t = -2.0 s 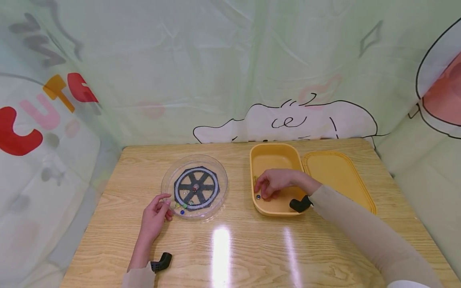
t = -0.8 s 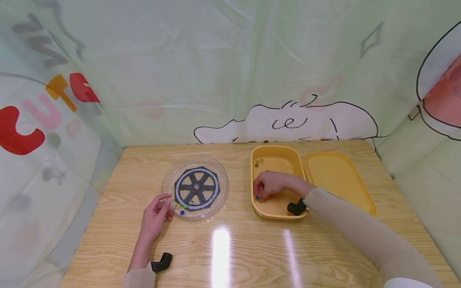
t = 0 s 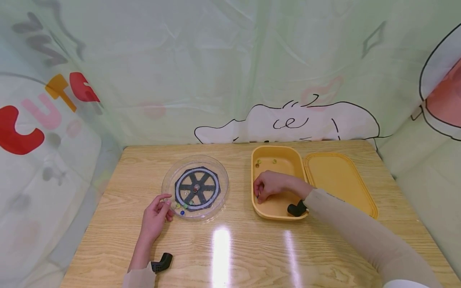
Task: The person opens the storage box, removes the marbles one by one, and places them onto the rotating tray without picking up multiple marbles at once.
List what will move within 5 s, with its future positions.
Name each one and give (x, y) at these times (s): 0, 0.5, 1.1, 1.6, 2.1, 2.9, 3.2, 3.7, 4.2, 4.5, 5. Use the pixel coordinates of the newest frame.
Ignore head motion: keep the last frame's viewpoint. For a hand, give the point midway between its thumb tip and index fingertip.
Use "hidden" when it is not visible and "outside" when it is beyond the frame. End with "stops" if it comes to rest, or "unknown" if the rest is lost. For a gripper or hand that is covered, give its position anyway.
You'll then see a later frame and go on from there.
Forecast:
blue marble: (257, 197) (258, 195) (257, 185) (239, 181) (218, 185) (185, 212) stops
right hand: (269, 199) (270, 196) (268, 186) (250, 183) (229, 186) (228, 187) (237, 179) (256, 162) (271, 154) (271, 158) (266, 162)

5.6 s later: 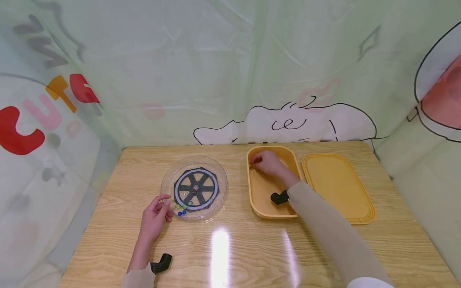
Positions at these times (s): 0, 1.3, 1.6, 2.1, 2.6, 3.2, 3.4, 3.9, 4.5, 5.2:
yellow-green glass marble: (253, 164) (253, 164) (254, 162) (254, 161) (241, 169) (218, 184) (212, 189) (203, 196) (188, 214) hidden
right hand: (263, 164) (263, 164) (263, 161) (262, 161) (252, 170) (229, 185) (222, 189) (214, 196) (212, 198) (240, 169)

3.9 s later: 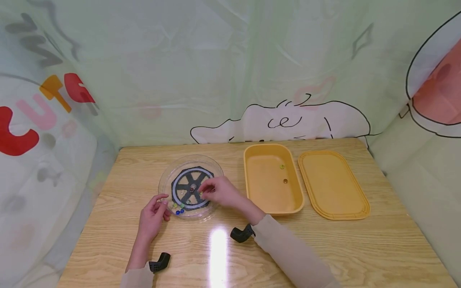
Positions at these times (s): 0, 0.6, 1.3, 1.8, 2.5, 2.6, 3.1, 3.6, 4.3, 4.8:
yellow-green glass marble: (201, 194) (186, 213) hidden hidden hidden hidden hidden hidden hidden hidden
yellow-green glass marble: (282, 167) (282, 167) (282, 167) hidden hidden hidden hidden (266, 163) (260, 163) (258, 158)
right hand: (211, 194) (210, 197) (237, 167) (268, 153) (274, 158) (274, 158) (276, 161) (275, 163) (270, 162) (267, 158)

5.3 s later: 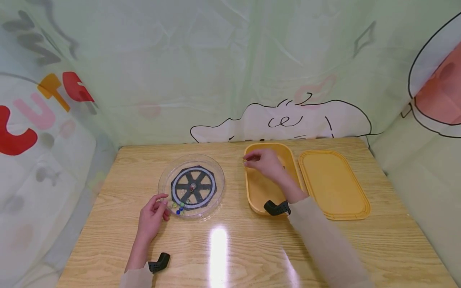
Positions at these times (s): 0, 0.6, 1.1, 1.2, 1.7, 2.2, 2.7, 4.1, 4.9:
yellow-green glass marble: (244, 161) (214, 178) (205, 189) (204, 191) (188, 213) stops
right hand: (254, 162) (225, 180) (214, 190) (213, 191) (212, 192) (228, 175) (260, 160) (278, 166) (281, 164)

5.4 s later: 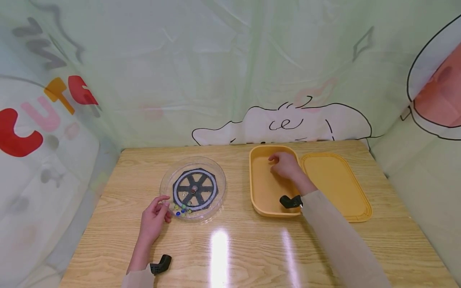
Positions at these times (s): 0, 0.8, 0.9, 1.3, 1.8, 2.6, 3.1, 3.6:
dark red glass marble: hidden hidden hidden (265, 165) (262, 164) (237, 165) (211, 182) (205, 194)
right hand: (282, 164) (280, 162) (278, 163) (274, 165) (271, 163) (246, 166) (221, 183) (215, 190)

